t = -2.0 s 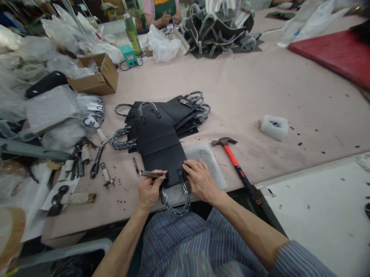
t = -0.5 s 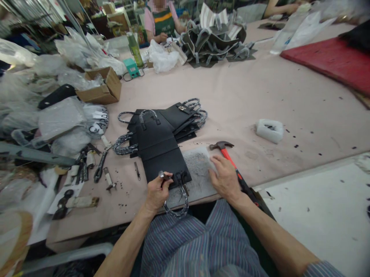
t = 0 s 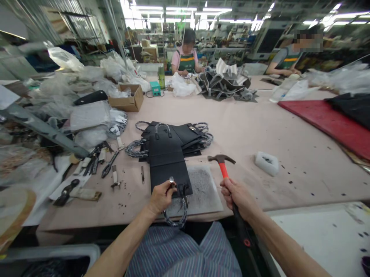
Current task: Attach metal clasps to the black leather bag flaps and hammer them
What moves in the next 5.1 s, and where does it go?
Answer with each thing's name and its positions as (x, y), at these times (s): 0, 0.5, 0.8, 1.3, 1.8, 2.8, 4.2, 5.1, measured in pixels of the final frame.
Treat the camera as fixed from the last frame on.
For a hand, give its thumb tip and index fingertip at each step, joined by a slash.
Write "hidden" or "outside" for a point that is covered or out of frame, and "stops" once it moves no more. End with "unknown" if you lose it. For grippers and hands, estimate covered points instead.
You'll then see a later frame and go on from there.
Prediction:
claw hammer with red and black handle: (230, 192) (303, 138) (229, 185) (236, 193) (236, 193) (236, 193) (236, 193) (208, 183)
flat pronged metal punch: (172, 182) (173, 181) (175, 180) (173, 182) (126, 170) (124, 180) stops
thin metal hole punch: (143, 175) (143, 175) (143, 175) (143, 175) (143, 175) (161, 176) (168, 182) (171, 184)
left hand: (174, 187)/(176, 185) (174, 188)/(177, 186) (174, 188)/(177, 186) (176, 189)/(177, 187) (132, 174)/(130, 179) (164, 178)/(160, 175) (171, 184)/(171, 184) (172, 187)/(175, 186)
right hand: (225, 176)/(223, 185) (243, 170)/(227, 179) (219, 188)/(225, 197) (193, 188)/(191, 176) (182, 194)/(180, 182) (182, 194)/(180, 182) (181, 194)/(180, 182) (202, 182)/(204, 189)

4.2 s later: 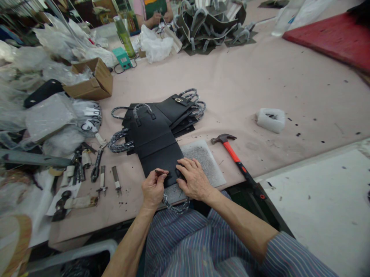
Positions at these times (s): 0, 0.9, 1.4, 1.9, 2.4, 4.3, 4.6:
claw hammer with red and black handle: (240, 165) (204, 166) (191, 179) (235, 156) (243, 164) stops
black leather bag panel with handles: (156, 145) (153, 149) (153, 149) (153, 149) (154, 149) hidden outside
thin metal hole punch: (160, 172) (165, 173) (166, 174) (166, 172) (125, 167) (139, 176) (139, 176)
left hand: (164, 174)/(165, 173) (166, 176)/(169, 174) (167, 176)/(170, 175) (167, 177)/(169, 174) (125, 162)/(128, 165) unknown
right hand: (178, 180)/(174, 169) (194, 168)/(198, 174) (187, 180)/(195, 185) (220, 154)/(220, 147) (178, 179)/(172, 166) (127, 259)/(130, 241) (128, 257)/(131, 240)

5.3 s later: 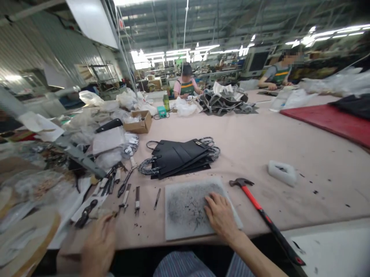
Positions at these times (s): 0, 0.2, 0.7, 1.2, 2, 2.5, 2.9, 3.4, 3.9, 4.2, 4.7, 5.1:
black leather bag panel with handles: (178, 154) (178, 154) (171, 155) (167, 153) (175, 177) (182, 179) (181, 179) (181, 177) (183, 178) stops
flat metal punch with crossbar: (125, 197) (125, 197) (125, 197) (125, 197) (125, 197) (125, 197) (125, 197) (125, 197) (125, 197) (125, 197) (131, 196) (152, 198)
left hand: (128, 202)/(128, 196) (150, 177)/(151, 172) (164, 163)/(163, 163) (195, 155)/(191, 150) (169, 179)/(176, 176) (163, 192)/(173, 183) (181, 205)/(182, 200) (177, 210)/(180, 208) (140, 202)/(141, 200) (125, 199)/(124, 201) (136, 198)/(131, 200) (162, 201)/(158, 195)
right hand: (208, 206)/(204, 199) (211, 204)/(207, 196) (210, 204)/(207, 195) (207, 204)/(207, 194) (235, 200)/(230, 190) (202, 220)/(200, 202) (198, 213)/(194, 202) (201, 206)/(194, 205) (201, 205)/(194, 203) (201, 204)/(196, 202) (203, 204)/(197, 201) (204, 203)/(198, 201)

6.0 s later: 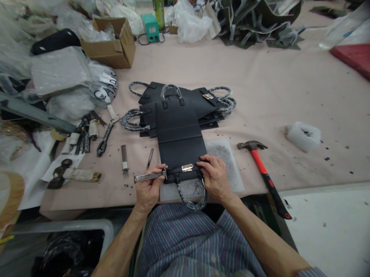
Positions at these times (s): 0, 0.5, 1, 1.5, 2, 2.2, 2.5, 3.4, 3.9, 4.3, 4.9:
claw hammer with red and black handle: (265, 174) (265, 174) (265, 174) (265, 174) (265, 174) (265, 174) (263, 174) (216, 173) (233, 169) (264, 167) (264, 172)
flat metal punch with crossbar: (150, 176) (151, 176) (151, 187) (153, 180) (160, 171) (163, 170) (164, 168) (169, 168) (169, 165) (167, 166) (166, 177)
left hand: (163, 176)/(161, 173) (164, 176)/(162, 173) (163, 180)/(162, 178) (165, 178)/(164, 175) (168, 172)/(170, 171) (170, 172)/(171, 171) (169, 172)/(171, 170) (169, 172)/(173, 170) (169, 173)/(173, 169) (170, 174)/(173, 169) (170, 174)/(169, 171)
right hand: (204, 169)/(197, 165) (204, 169)/(197, 165) (204, 169)/(197, 165) (204, 168)/(197, 165) (204, 168)/(197, 165) (205, 169)/(198, 164) (248, 167)/(251, 158) (227, 192)/(235, 203) (237, 180)/(243, 188) (250, 164)/(248, 160) (189, 178)/(191, 160)

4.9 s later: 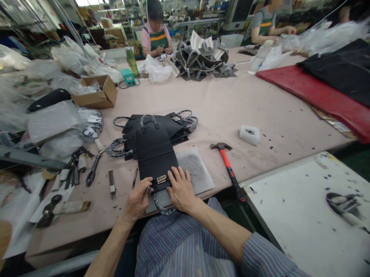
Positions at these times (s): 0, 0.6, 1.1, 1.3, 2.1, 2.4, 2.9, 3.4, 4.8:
claw hammer with red and black handle: (230, 169) (230, 169) (230, 169) (230, 169) (230, 169) (230, 169) (230, 169) (230, 169) (221, 154)
flat metal punch with crossbar: (148, 190) (152, 177) (163, 176) (163, 176) (166, 176) (168, 175) (168, 175) (169, 174) (170, 170)
left hand: (150, 187)/(150, 184) (162, 177)/(161, 175) (170, 177)/(171, 175) (170, 177)/(171, 175) (172, 177)/(173, 175) (173, 176)/(174, 174) stops
right hand: (169, 188)/(169, 172) (184, 181)/(180, 172) (184, 180)/(179, 171) (184, 180)/(180, 171) (184, 180)/(180, 171) (184, 180)/(180, 171) (183, 180)/(180, 171) (184, 179)/(180, 171) (209, 158)/(210, 167)

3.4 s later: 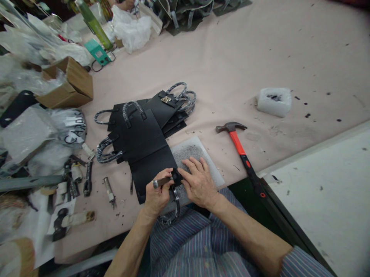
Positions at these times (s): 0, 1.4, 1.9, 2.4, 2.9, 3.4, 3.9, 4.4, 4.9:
claw hammer with red and black handle: (243, 155) (228, 165) (233, 163) (236, 162) stops
black leather bag panel with handles: (149, 152) (139, 157) (139, 157) (139, 157) (140, 152) (143, 157) stops
flat metal punch with crossbar: (162, 182) (166, 174) (167, 175) (168, 175) (136, 166) (95, 204) stops
left hand: (170, 180)/(171, 178) (170, 180)/(173, 177) (171, 179)/(174, 177) (172, 181)/(174, 178) (146, 168)/(152, 166) (118, 190)/(117, 189) (148, 191)/(150, 192) (134, 203)/(148, 202) (139, 203)/(149, 198)
right hand: (183, 181)/(178, 170) (205, 180)/(210, 184) unknown

